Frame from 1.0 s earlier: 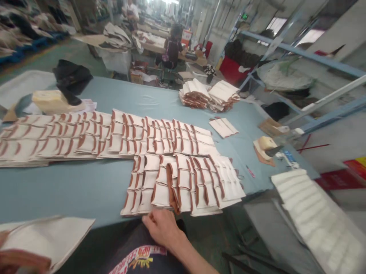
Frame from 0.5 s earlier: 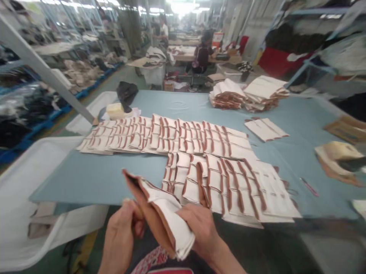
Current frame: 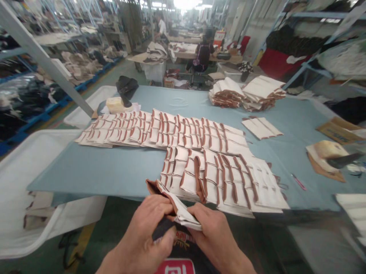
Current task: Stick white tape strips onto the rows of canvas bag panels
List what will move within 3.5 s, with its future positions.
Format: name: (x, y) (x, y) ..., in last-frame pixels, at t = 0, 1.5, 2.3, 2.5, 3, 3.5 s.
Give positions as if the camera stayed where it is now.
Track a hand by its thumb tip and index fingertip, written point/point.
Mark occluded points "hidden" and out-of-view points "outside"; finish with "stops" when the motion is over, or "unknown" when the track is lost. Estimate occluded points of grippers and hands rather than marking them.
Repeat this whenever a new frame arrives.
cream canvas bag with brown lining: (176, 207) (183, 209) (176, 195) (177, 191) (175, 185) (180, 195)
left hand: (167, 221)/(176, 218) (180, 197)/(179, 213) (174, 189)/(174, 202) (174, 181)/(174, 194) (174, 179)/(168, 190) (177, 176)/(173, 192)
right hand: (185, 217)/(186, 221) (182, 195)/(190, 207) (181, 194)/(186, 203) (182, 187)/(184, 197) (175, 186)/(177, 198) (180, 186)/(184, 192)

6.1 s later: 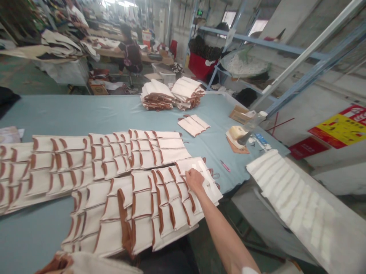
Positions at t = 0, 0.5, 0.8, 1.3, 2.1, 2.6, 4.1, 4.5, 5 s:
white tape strip: hidden (159, 205) outside outside outside outside outside outside outside
right hand: (186, 172)/(189, 171) (155, 192)/(159, 195) outside/(80, 269) outside outside outside outside outside outside

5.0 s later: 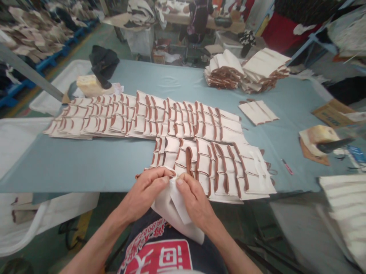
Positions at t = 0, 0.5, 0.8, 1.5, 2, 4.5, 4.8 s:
cream canvas bag with brown lining: (170, 207) (169, 203) (167, 217) (178, 240) (182, 246) (163, 255) (197, 223)
white tape strip: (178, 202) (169, 210) (163, 218) (170, 245) (178, 261) outside hidden
left hand: (170, 179)/(173, 188) (163, 176)/(167, 182) (164, 180)/(166, 187) (169, 204)/(169, 212) (167, 229)/(185, 232) unknown
right hand: (178, 178)/(179, 192) (171, 216)/(178, 228) (202, 223)/(204, 227) (173, 207)/(178, 211) (185, 228)/(192, 232) (209, 205)/(207, 211) (203, 235)/(204, 249)

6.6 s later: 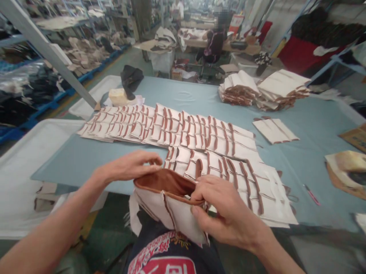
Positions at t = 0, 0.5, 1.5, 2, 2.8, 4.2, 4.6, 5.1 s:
cream canvas bag with brown lining: (170, 205) (202, 218) outside outside outside outside outside outside
left hand: (160, 170)/(160, 172) (183, 181)/(187, 190) (165, 228)/(162, 246) (169, 241)/(172, 255) (191, 263)/(177, 270) (169, 235)/(171, 242) (171, 242)/(168, 252) (168, 246)/(164, 254)
right hand: (198, 204)/(198, 211) (239, 195)/(248, 202) (180, 228)/(184, 230) (190, 243)/(192, 249) (192, 253)/(197, 259) (185, 245)/(185, 248) (181, 245)/(187, 252) (175, 247)/(187, 254)

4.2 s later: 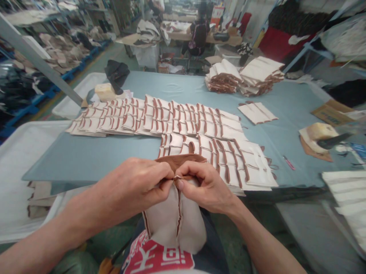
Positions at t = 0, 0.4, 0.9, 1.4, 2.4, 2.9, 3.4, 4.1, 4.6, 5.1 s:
cream canvas bag with brown lining: (174, 209) (174, 208) (173, 207) (175, 205) (178, 194) (176, 193) (176, 192) (177, 185) (173, 183) (174, 173)
left hand: (163, 178)/(167, 186) (165, 179)/(164, 187) (162, 180)/(160, 187) (163, 178)/(166, 184) (173, 169)/(175, 179) (163, 177)/(177, 180) (170, 174)/(163, 185) (174, 177)/(157, 183) (156, 166)/(137, 174) (169, 159)/(173, 153)
right hand: (177, 183)/(177, 186) (173, 181)/(179, 187) (169, 185)/(179, 189) (176, 183)/(184, 190) (185, 177)/(187, 179) (179, 180)/(178, 182) (184, 177)/(181, 181) (179, 179)/(179, 180) (192, 171)/(197, 170) (177, 161)/(184, 165)

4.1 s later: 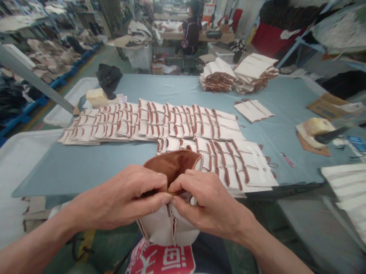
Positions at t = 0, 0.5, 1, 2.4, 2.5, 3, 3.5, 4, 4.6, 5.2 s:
cream canvas bag with brown lining: (172, 205) (168, 201) (167, 195) (182, 188) (181, 187) (177, 185) (179, 179) (177, 179) (172, 175) (167, 175)
left hand: (168, 196)/(149, 206) (148, 184)/(127, 196) (161, 178)/(165, 170) (182, 171)/(178, 179) (181, 170)/(177, 179) (170, 163)/(173, 170) (169, 160)/(178, 164) (167, 165)/(171, 164) (169, 165)/(164, 170) (160, 158)/(141, 170)
right hand: (174, 198)/(174, 198) (188, 185)/(193, 183) (169, 181)/(177, 184) (185, 172)/(189, 175) (184, 171)/(186, 175) (185, 168)/(185, 171) (183, 167)/(185, 168) (181, 165)/(180, 167) (180, 166)/(179, 171) (183, 163)/(194, 163)

